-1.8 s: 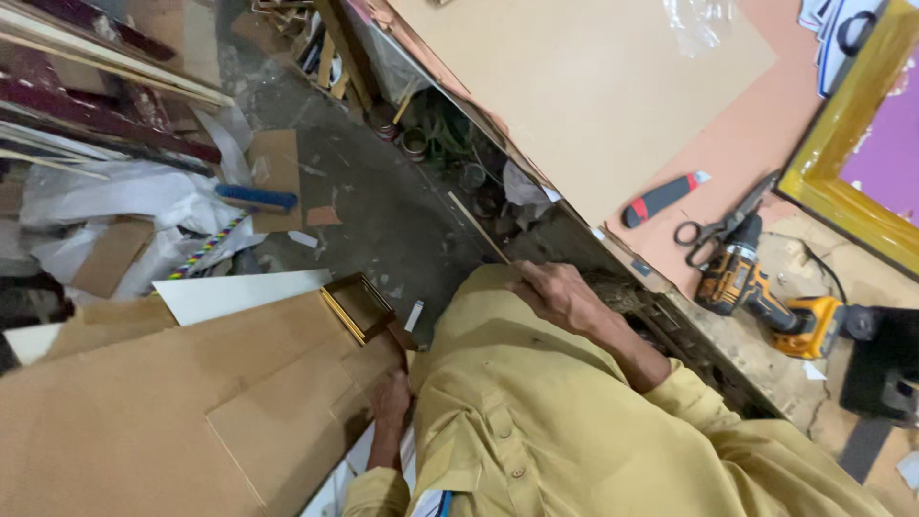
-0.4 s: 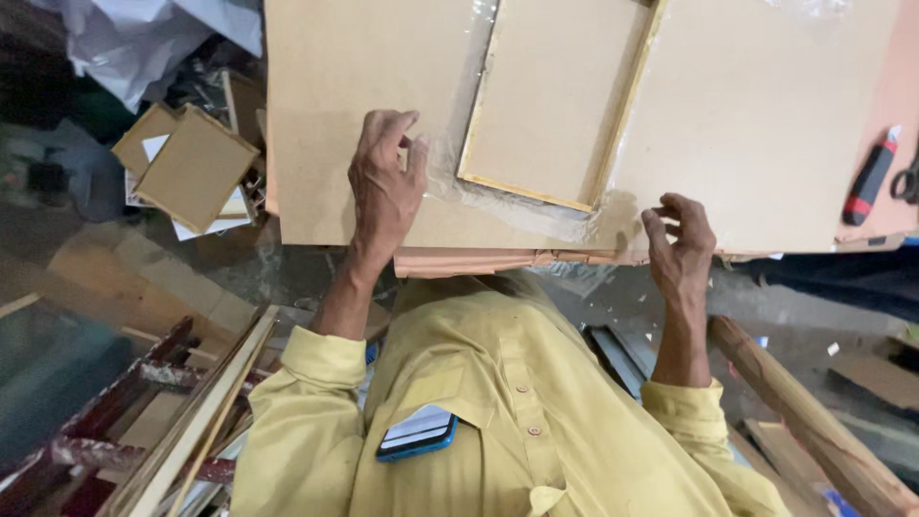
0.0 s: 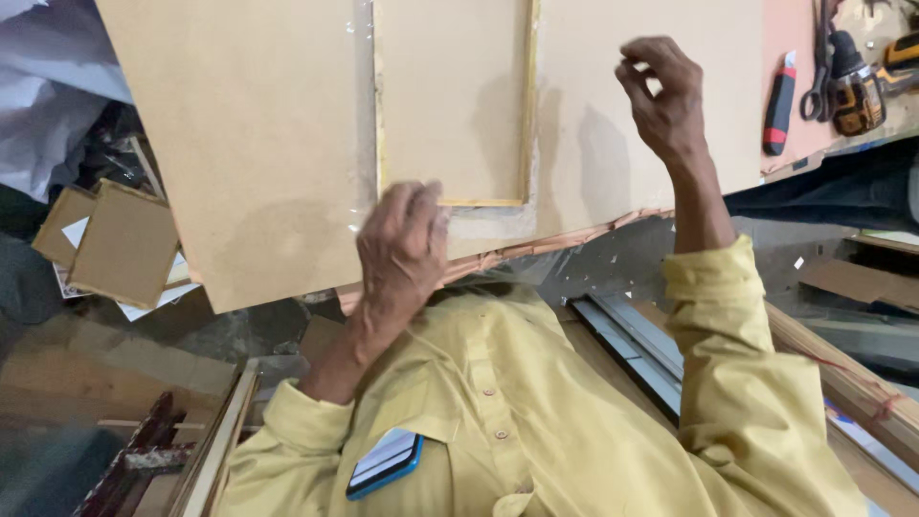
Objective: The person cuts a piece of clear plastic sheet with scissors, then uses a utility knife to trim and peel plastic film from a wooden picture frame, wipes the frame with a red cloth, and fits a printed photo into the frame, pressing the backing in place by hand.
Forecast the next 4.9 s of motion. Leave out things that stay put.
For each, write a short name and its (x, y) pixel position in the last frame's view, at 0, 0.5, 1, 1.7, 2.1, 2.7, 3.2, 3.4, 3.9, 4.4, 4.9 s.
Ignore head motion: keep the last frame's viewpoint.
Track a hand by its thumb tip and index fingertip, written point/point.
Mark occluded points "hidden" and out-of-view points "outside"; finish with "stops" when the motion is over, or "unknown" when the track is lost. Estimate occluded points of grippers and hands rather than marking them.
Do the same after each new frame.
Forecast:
wooden photo frame covered in clear plastic film: (452, 93) (448, 103) (448, 115) (468, 117) (471, 102) (513, 95) (523, 102) (518, 99) (528, 94) (526, 93) (518, 86)
left hand: (441, 215)/(435, 189) (544, 227)/(541, 215) (539, 195)/(535, 188) (552, 209)/(546, 210) (563, 194)/(553, 188) (532, 210)/(520, 209) (566, 161)/(559, 153) (571, 155)/(563, 147) (571, 147)/(564, 141) (563, 142)/(561, 138) (553, 130)/(548, 134)
right hand: (619, 65)/(621, 50) outside outside outside outside (624, 20)/outside (581, 115)/(596, 79) (582, 104)/(581, 90) (586, 103)/(593, 77) (587, 104)/(579, 94) (575, 97)/(572, 91)

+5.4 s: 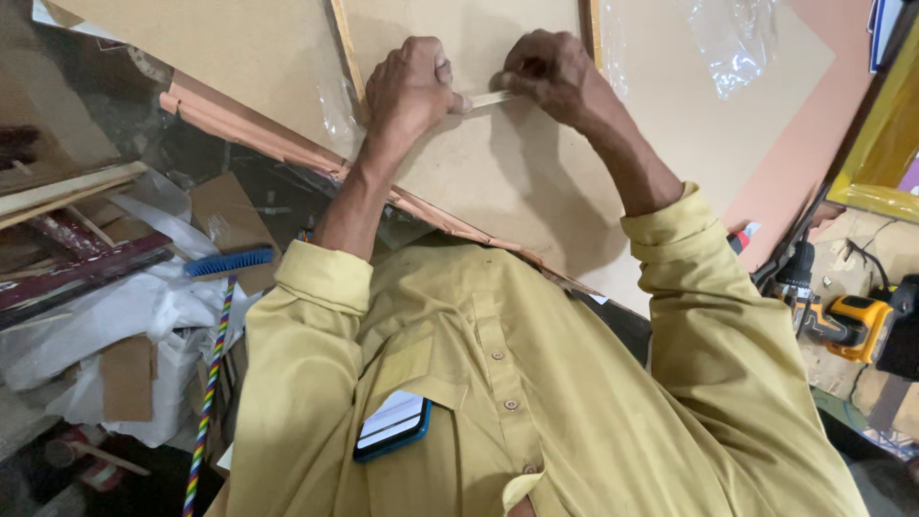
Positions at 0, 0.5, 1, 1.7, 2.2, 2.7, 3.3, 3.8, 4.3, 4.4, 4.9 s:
wooden photo frame covered in clear plastic film: (474, 43) (481, 53) (482, 51) (481, 52) (481, 50) (467, 54) (450, 47) (454, 53) (443, 48) (444, 43) (472, 2)
left hand: (459, 93)/(442, 79) (423, 147)/(375, 126) (388, 135)/(362, 115) (387, 121)/(366, 124) (465, 137)/(420, 74) (458, 156)/(415, 95) (477, 141)/(455, 74) (477, 144)/(454, 77) (590, 134)/(568, 64) (599, 130)/(586, 59) (378, 170)/(313, 120)
right hand: (500, 93)/(508, 82) (496, 94)/(501, 86) (494, 86)/(502, 79) (498, 89)/(506, 82) (493, 92)/(503, 86) (572, 81)/(599, 34) (595, 89)/(595, 75) (598, 73)/(599, 74) (594, 77)/(598, 76) (598, 74)/(599, 74) (623, 100)/(653, 73)

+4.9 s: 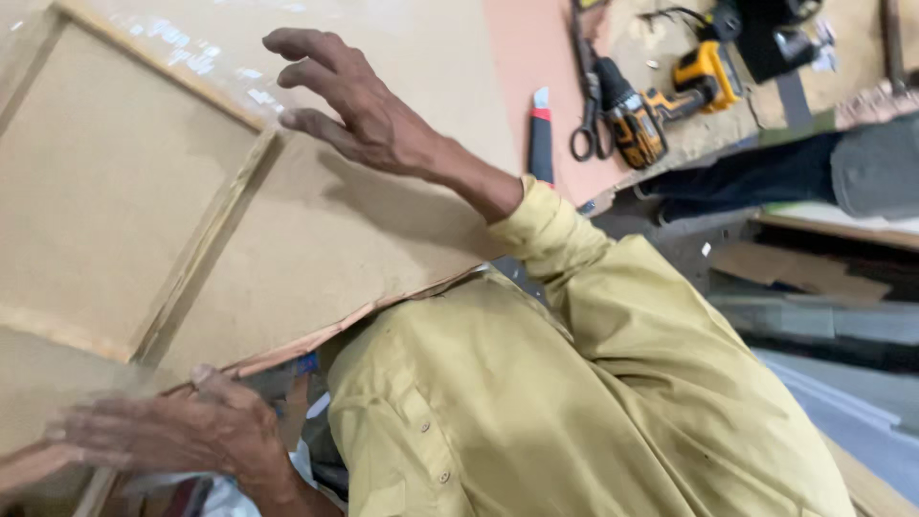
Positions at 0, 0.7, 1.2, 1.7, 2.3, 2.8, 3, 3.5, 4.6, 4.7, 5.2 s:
wooden photo frame covered in clear plastic film: (122, 187) (122, 187) (122, 187) (122, 187) (87, 214) (100, 226) (60, 222) outside outside outside (3, 262)
left hand: (195, 362)/(89, 394) (281, 302)/(236, 269) (320, 306)/(295, 276) (302, 251)/(229, 217) (298, 196)/(227, 158) (223, 318)/(133, 317) (224, 276)/(157, 257) outside outside outside outside
right hand: (313, 119)/(305, 80) (592, 63)/(599, 50) (389, 223)/(378, 197) (338, 202)/(312, 151) (307, 143)/(252, 113) (312, 144)/(252, 114) (307, 138)/(247, 102) (267, 231)/(293, 169) (224, 264)/(237, 277) (254, 227)/(258, 235) (337, 197)/(288, 180)

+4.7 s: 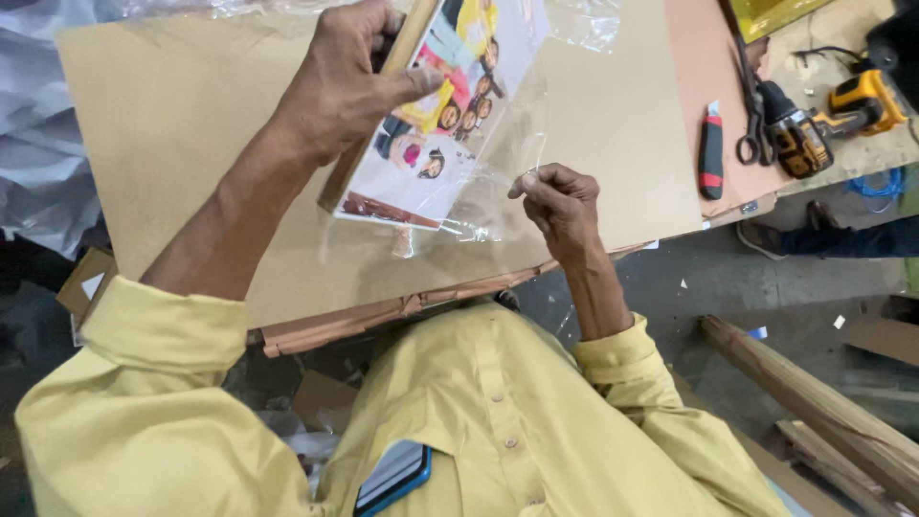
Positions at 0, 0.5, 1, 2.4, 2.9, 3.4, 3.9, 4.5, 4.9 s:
wooden photo frame covered in clear plastic film: (431, 108) (488, 131) (497, 130) (497, 137) (499, 136) (504, 133) (499, 140) (491, 151) (492, 157)
left hand: (439, 77)/(430, 58) (393, 88)/(408, 73) (426, 158)/(430, 141) (472, 96)/(466, 87) (469, 107)/(471, 101) (482, 109)/(470, 111) (482, 91)/(465, 100) (464, 116)/(449, 115) (494, 147)/(499, 124)
right hand: (532, 173)/(534, 179) (600, 152)/(560, 143) (590, 150)/(601, 124) (519, 99)/(522, 85) (519, 109)/(526, 96) (524, 107)/(532, 102) (519, 86)/(523, 95) (498, 141)/(504, 99) (516, 134)/(509, 105)

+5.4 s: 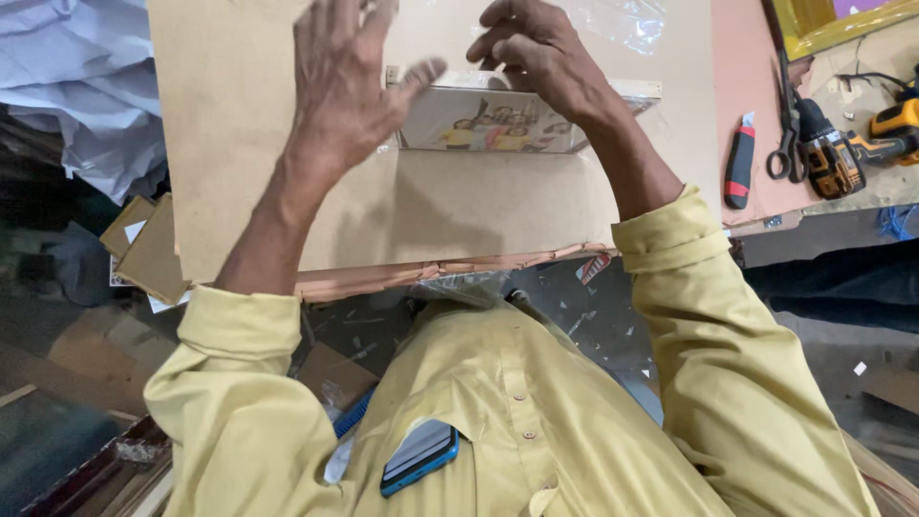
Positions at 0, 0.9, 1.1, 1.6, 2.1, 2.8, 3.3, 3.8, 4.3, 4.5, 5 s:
left hand: (436, 92)/(387, 6) (444, 98)/(422, 49) (447, 96)/(425, 70) (441, 83)/(417, 66) (453, 65)/(430, 63) (446, 58)/(431, 62) (439, 56)/(423, 56) (477, 99)/(477, 48) (427, 110)/(377, 46) (422, 104)/(401, 89) (414, 92)/(404, 83)
right hand: (511, 53)/(489, 29) (485, 75)/(459, 54) (468, 64)/(461, 52) (460, 58)/(467, 55) (464, 56)/(475, 47) (465, 48)/(488, 63) (479, 34)/(489, 41) (505, 62)/(498, 34) (452, 38)/(428, 36) (453, 72)/(432, 72) (430, 88)/(422, 78)

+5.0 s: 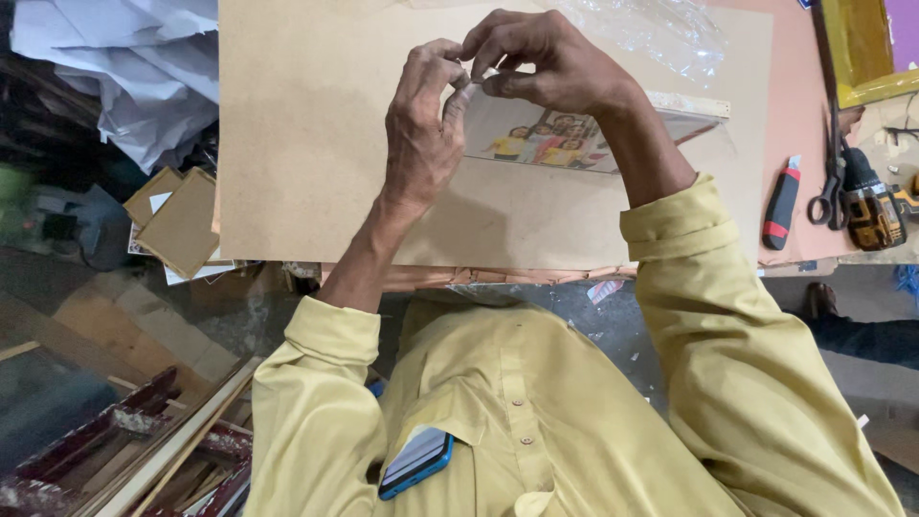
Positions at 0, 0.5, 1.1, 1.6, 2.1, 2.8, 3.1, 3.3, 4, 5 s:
wooden photo frame covered in clear plastic film: (582, 126) (576, 126) (580, 121) (578, 134) (567, 133) (543, 127) (538, 126) (536, 126) (537, 132) (540, 138)
left hand: (468, 90)/(461, 80) (457, 75)/(447, 73) (452, 51)/(433, 66) (490, 118)/(481, 75) (486, 122)/(470, 100) (605, 129)/(616, 85) (652, 110)/(651, 98) (658, 106)/(653, 99) (667, 120)/(649, 117) (639, 127)/(606, 129)
right hand: (486, 88)/(479, 78) (467, 69)/(480, 56) (466, 57)/(487, 53) (483, 84)/(477, 68) (700, 46)/(711, 24) (680, 124)/(688, 120) (685, 114)/(686, 116) (670, 127)/(683, 118) (677, 129)/(682, 130) (650, 150)/(677, 107)

